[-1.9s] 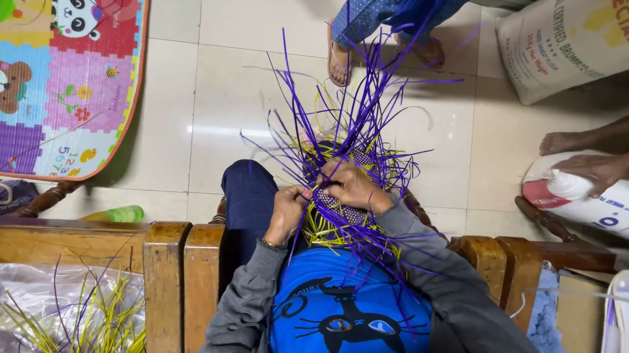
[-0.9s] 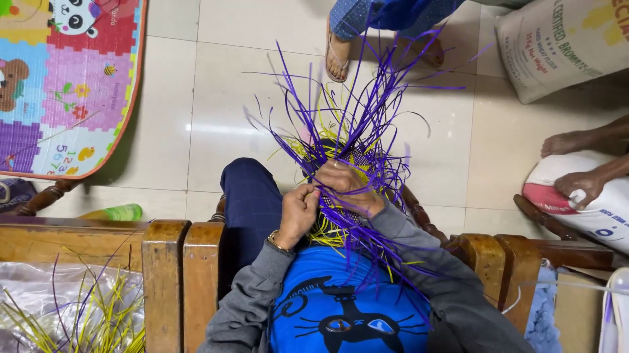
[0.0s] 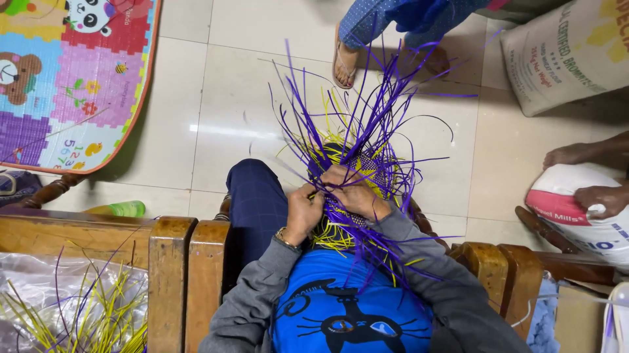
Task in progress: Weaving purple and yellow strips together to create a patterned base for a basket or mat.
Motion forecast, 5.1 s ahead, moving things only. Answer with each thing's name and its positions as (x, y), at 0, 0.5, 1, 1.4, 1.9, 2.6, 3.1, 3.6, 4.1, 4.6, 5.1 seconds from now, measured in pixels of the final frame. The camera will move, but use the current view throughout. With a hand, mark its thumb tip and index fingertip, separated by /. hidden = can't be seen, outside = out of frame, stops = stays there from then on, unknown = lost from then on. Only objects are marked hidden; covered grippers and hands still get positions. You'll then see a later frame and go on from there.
left hand: (321, 193)/(323, 191) (324, 187)/(326, 191) (324, 189)/(322, 191) (323, 185)/(324, 188) (325, 185)/(326, 190) (326, 184)/(328, 186) (327, 195)/(331, 189) (322, 188)/(327, 187) (333, 183)/(328, 180) (324, 188)/(326, 182) (322, 186)/(312, 182)
right hand: (326, 187)/(320, 184) (327, 185)/(321, 190) (326, 186)/(319, 189) (331, 190)/(323, 191) (324, 186)/(319, 184) (330, 183)/(328, 183) (334, 186)/(335, 188) (332, 185)/(327, 186) (336, 189)/(330, 185) (335, 187)/(332, 187) (317, 238)/(312, 220)

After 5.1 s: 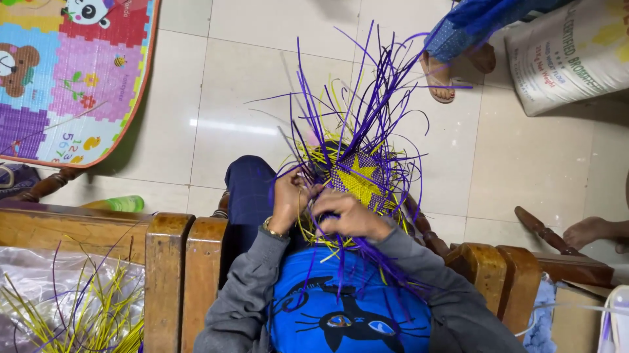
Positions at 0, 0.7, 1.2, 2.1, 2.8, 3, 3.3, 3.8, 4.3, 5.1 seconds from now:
left hand: (323, 183)/(313, 179) (314, 190)/(317, 197) (314, 190)/(316, 196) (309, 197)/(311, 200) (316, 194)/(319, 196) (315, 192)/(319, 192) (316, 192)/(322, 190) (315, 192)/(322, 191) (317, 188)/(319, 189) (319, 188)/(322, 188)
right hand: (317, 236)/(313, 218) (323, 188)/(319, 186) (313, 184)/(316, 190) (324, 196)/(320, 199) (320, 188)/(320, 187) (317, 191)/(318, 191) (321, 197)/(318, 197) (324, 199)/(319, 196) (319, 188)/(316, 188) (321, 184)/(318, 181)

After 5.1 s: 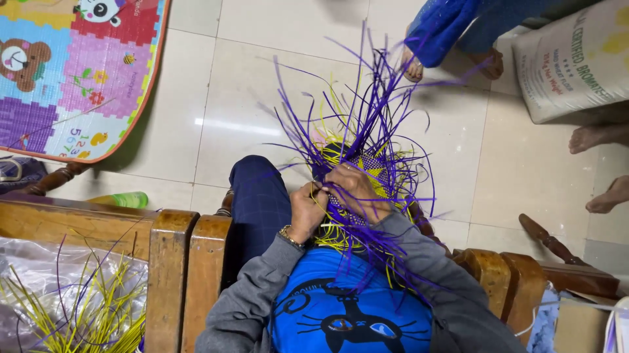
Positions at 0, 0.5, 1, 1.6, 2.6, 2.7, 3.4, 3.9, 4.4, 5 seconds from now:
purple and yellow woven piece: (360, 181) (362, 179) (360, 180) (361, 178) (362, 178) (362, 178) (358, 180) (353, 176) (340, 181) (338, 185)
left hand: (324, 189)/(327, 190) (325, 186)/(329, 189) (330, 183)/(331, 190) (324, 184)/(326, 186) (325, 184)/(327, 184) (325, 180)/(329, 183) (326, 184)/(329, 184) (317, 190)/(322, 187) (312, 186)/(312, 186) (309, 193)/(313, 184)
right hand: (326, 185)/(323, 182) (333, 187)/(328, 184) (340, 187)/(330, 185) (337, 187)/(329, 188) (331, 182)/(326, 184) (335, 187)/(329, 189) (339, 189)/(333, 187) (326, 183)/(321, 183) (318, 202)/(311, 205) (319, 185)/(310, 184)

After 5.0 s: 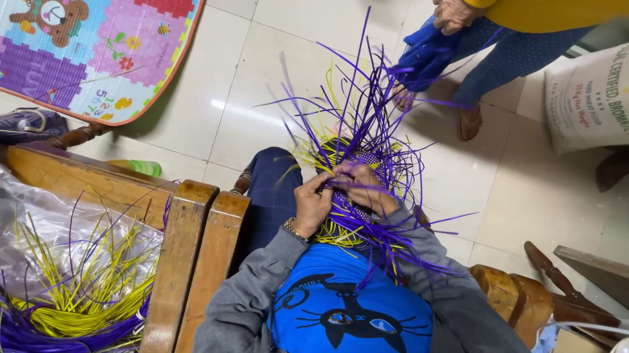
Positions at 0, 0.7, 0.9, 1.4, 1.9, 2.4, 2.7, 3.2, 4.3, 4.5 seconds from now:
left hand: (328, 184)/(334, 176) (333, 183)/(327, 183) (327, 180)/(327, 186) (328, 180)/(331, 185) (325, 177)/(329, 179) (331, 178)/(333, 184) (331, 178)/(332, 180) (327, 184)/(327, 186) (318, 195)/(324, 193) (324, 191)/(327, 193)
right hand: (340, 177)/(331, 175) (310, 247)/(306, 239) (340, 185)/(335, 181) (332, 173)/(332, 179) (338, 182)/(331, 184) (340, 179)/(331, 179) (338, 175)/(330, 173) (345, 202)/(333, 205) (330, 191)/(326, 195) (327, 183)/(321, 185)

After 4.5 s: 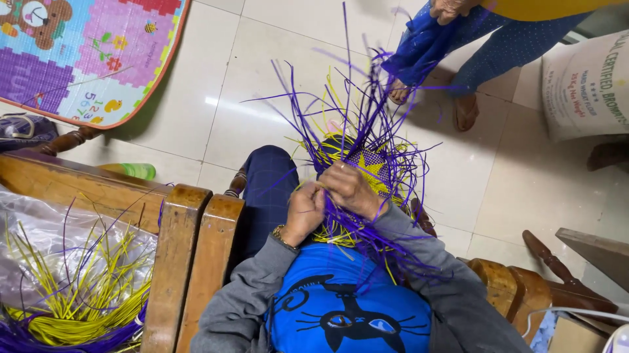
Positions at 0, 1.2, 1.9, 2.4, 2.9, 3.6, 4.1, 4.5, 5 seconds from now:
left hand: (321, 190)/(323, 192) (322, 185)/(322, 187) (325, 184)/(326, 186) (330, 197)/(332, 195) (328, 185)/(327, 183) (332, 179)/(332, 185) (339, 177)/(334, 176) (339, 179)/(339, 175) (336, 174)/(339, 172)
right hand: (323, 183)/(316, 186) (330, 190)/(326, 192) (333, 181)/(325, 182) (330, 184)/(325, 187) (333, 186)/(326, 184) (327, 218)/(338, 201) (337, 190)/(339, 188) (346, 176)/(338, 171) (327, 194)/(329, 197)

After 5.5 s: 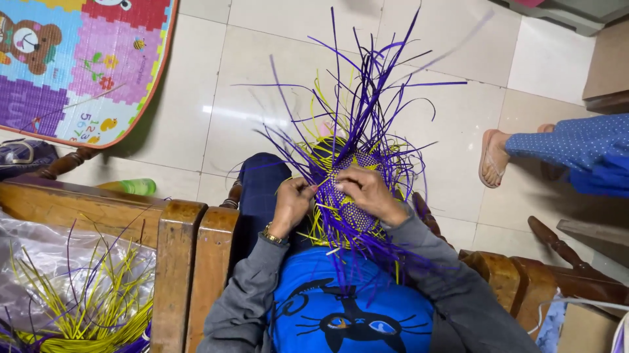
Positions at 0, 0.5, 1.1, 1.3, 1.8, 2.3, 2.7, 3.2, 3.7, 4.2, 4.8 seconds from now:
left hand: (314, 188)/(314, 190) (309, 196)/(312, 198) (312, 191)/(317, 195) (314, 188)/(320, 192) (317, 189)/(321, 193) (315, 190)/(319, 192) (315, 188)/(319, 191) (320, 186)/(324, 182) (320, 185)/(321, 188) (323, 182)/(327, 183) (325, 181)/(326, 182)
right hand: (336, 188)/(330, 185) (320, 187)/(309, 188) (311, 167)/(312, 173) (316, 181)/(309, 173) (323, 199)/(317, 194) (322, 193)/(323, 194) (320, 190)/(321, 188) (321, 187)/(319, 184) (325, 179)/(321, 177) (332, 190)/(333, 192) (331, 187)/(323, 189)

